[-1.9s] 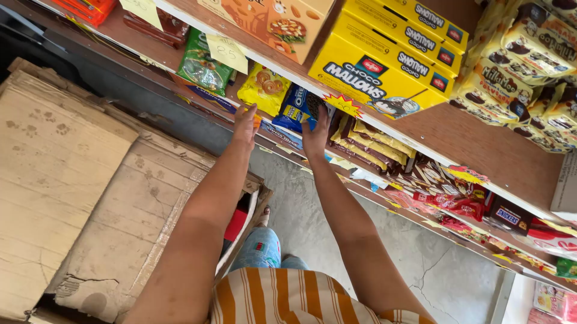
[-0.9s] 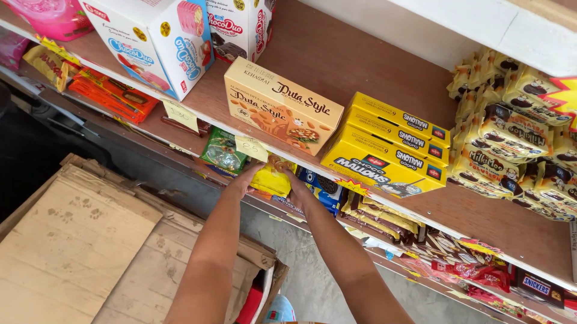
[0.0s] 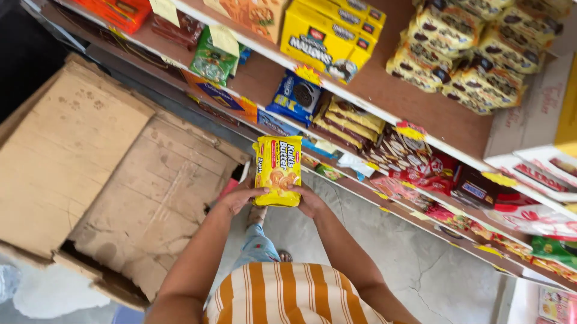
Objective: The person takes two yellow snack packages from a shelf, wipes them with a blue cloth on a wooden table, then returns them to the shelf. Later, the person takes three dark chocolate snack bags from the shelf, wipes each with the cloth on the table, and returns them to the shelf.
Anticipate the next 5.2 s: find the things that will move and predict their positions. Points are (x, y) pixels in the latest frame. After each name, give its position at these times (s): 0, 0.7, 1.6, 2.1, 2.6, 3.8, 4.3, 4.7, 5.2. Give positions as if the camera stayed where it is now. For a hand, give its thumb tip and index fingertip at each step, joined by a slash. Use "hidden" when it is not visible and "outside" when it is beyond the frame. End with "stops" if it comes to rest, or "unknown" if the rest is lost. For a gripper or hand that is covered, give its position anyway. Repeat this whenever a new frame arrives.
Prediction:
yellow Kukis Butter cookie package: (279, 171) (264, 249) outside outside outside outside outside outside outside
yellow Kukis Butter cookie package: (264, 169) (236, 301) outside outside outside outside hidden hidden hidden
left hand: (268, 189)/(268, 176) (244, 257)/(255, 250) outside outside outside outside outside outside outside
right hand: (288, 187)/(281, 177) (276, 275)/(267, 253) outside outside outside outside outside outside outside

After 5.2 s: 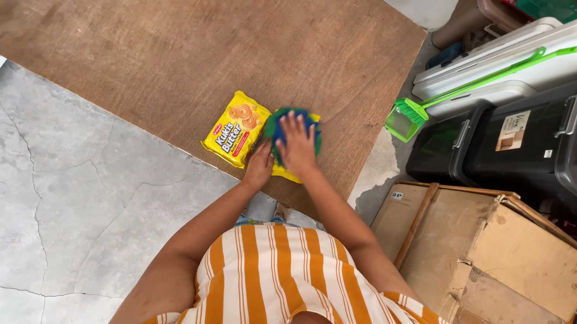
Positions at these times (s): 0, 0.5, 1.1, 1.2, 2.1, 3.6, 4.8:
yellow Kukis Butter cookie package: (290, 148) (290, 148) (289, 146) (285, 149) (290, 129) (290, 124) (299, 111)
round blue cloth with green edge: (291, 135) (290, 134) (285, 146) (299, 136) (317, 117) (295, 101) (320, 112)
left hand: (272, 155)/(271, 138) (271, 156)/(270, 139) (266, 162)/(267, 155) (269, 154)/(268, 140) (283, 101)/(281, 105) (291, 112)/(292, 109) (272, 86)/(278, 93)
right hand: (278, 141)/(284, 117) (278, 141)/(284, 117) (273, 157)/(273, 133) (285, 145)/(288, 123) (318, 122)/(322, 103) (298, 117)/(305, 105) (318, 124)/(331, 108)

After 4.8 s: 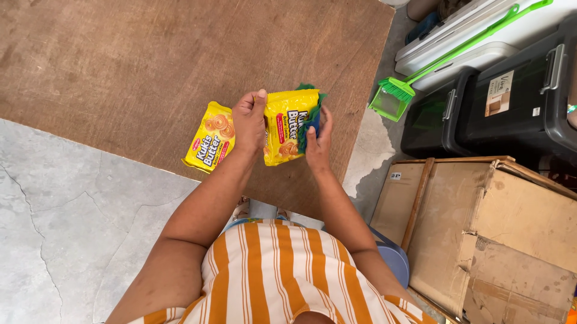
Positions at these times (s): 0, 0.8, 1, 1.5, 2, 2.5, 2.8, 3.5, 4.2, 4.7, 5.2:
yellow Kukis Butter cookie package: (289, 126) (264, 162) stops
yellow Kukis Butter cookie package: (212, 138) (212, 138) (230, 134) (241, 128) (241, 128) (241, 128) (241, 128) (248, 148) (260, 124) (265, 123) (264, 123)
round blue cloth with green edge: (312, 119) (319, 116) (294, 116) (243, 148) (242, 146) (243, 145) (242, 145) (262, 117) (252, 143) stops
left hand: (262, 92)/(268, 99) (266, 113)/(262, 105) (229, 114)/(224, 105) (173, 167)/(169, 160) (178, 166)/(172, 164) (185, 181)/(179, 183) (191, 189)/(183, 192) (232, 146)/(226, 138) (228, 157)/(227, 147) (237, 159)/(226, 146) (233, 156)/(231, 145)
right hand: (311, 128)/(323, 110) (334, 124)/(327, 113) (309, 126)/(305, 114) (249, 165)/(246, 140) (247, 163)/(245, 138) (249, 162)/(246, 137) (247, 163)/(245, 139) (250, 137)/(254, 110) (239, 156)/(243, 135) (241, 152)/(235, 130) (236, 160)/(233, 131)

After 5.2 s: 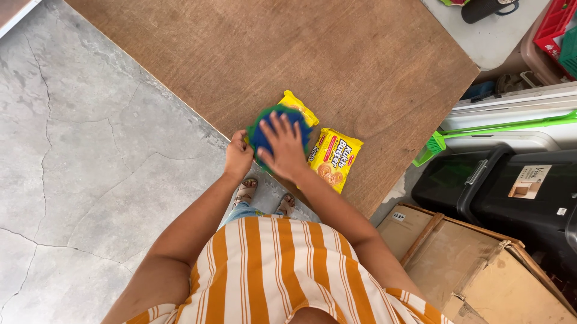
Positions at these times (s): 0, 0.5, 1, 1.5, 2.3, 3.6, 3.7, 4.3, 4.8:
yellow Kukis Butter cookie package: (334, 160) (334, 160) (334, 160) (334, 160) (334, 160) (328, 150) (334, 156) (422, 298) outside
yellow Kukis Butter cookie package: (288, 120) (289, 112) (316, 116) (299, 119) (305, 115) (308, 144) (312, 150) (369, 255) outside
round blue cloth with green edge: (279, 135) (303, 136) (354, 131) (349, 125) (344, 129) (350, 119) (350, 119) (350, 119) hidden
left hand: (251, 145)/(251, 134) (293, 136)/(296, 123) (275, 111)/(266, 96) (287, 132)/(284, 118) (289, 143)/(286, 116) (301, 144)/(288, 129) (305, 152)/(293, 134) (358, 262)/(364, 231) outside
right hand: (258, 151)/(263, 121) (302, 150)/(307, 136) (355, 124)/(362, 113) (347, 128)/(351, 125) (350, 133)/(379, 118) (321, 152)/(326, 142) (322, 163)/(327, 153) (372, 279)/(380, 270) outside

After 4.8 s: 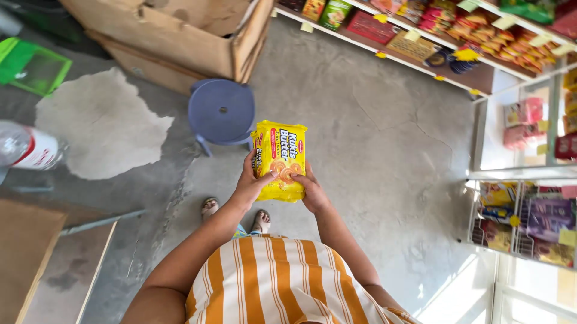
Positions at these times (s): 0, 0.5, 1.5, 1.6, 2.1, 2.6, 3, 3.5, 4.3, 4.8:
yellow Kukis Butter cookie package: (279, 169) (337, 117) outside outside outside outside outside outside hidden hidden
yellow Kukis Butter cookie package: (280, 159) (330, 124) (339, 2) outside outside outside outside outside outside outside
left hand: (276, 173)/(259, 150) (323, 129)/(311, 113) outside outside outside outside outside outside outside outside
right hand: (293, 176)/(294, 157) (337, 141)/(340, 127) (350, 6)/(345, 3) outside outside outside outside outside outside outside

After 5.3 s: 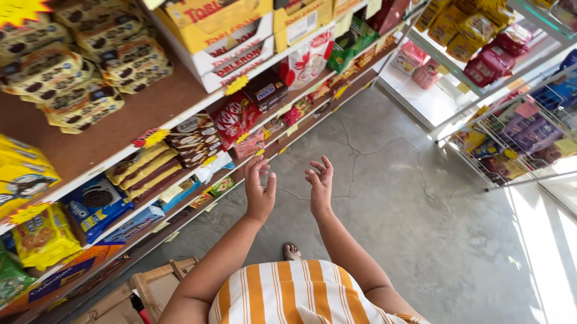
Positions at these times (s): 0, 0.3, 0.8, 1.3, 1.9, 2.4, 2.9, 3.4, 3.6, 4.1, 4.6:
left hand: (272, 175)/(268, 160) (297, 169)/(293, 154) (291, 148)/(287, 132) (282, 127)/(280, 112) (314, 114)/(315, 100) (370, 102)/(372, 88) (372, 75)/(371, 62) (367, 32)/(369, 19) (369, 24)/(371, 12) (406, 3)/outside outside
right hand: (311, 172)/(322, 156) (332, 166)/(342, 151) (321, 154)/(331, 141) (309, 142)/(320, 131) (341, 136)/(349, 128) (397, 129)/(400, 122) (396, 106)/(397, 100) (386, 63)/(388, 59) (385, 58)/(387, 55) (421, 37)/(422, 34) (440, 29)/(439, 26)

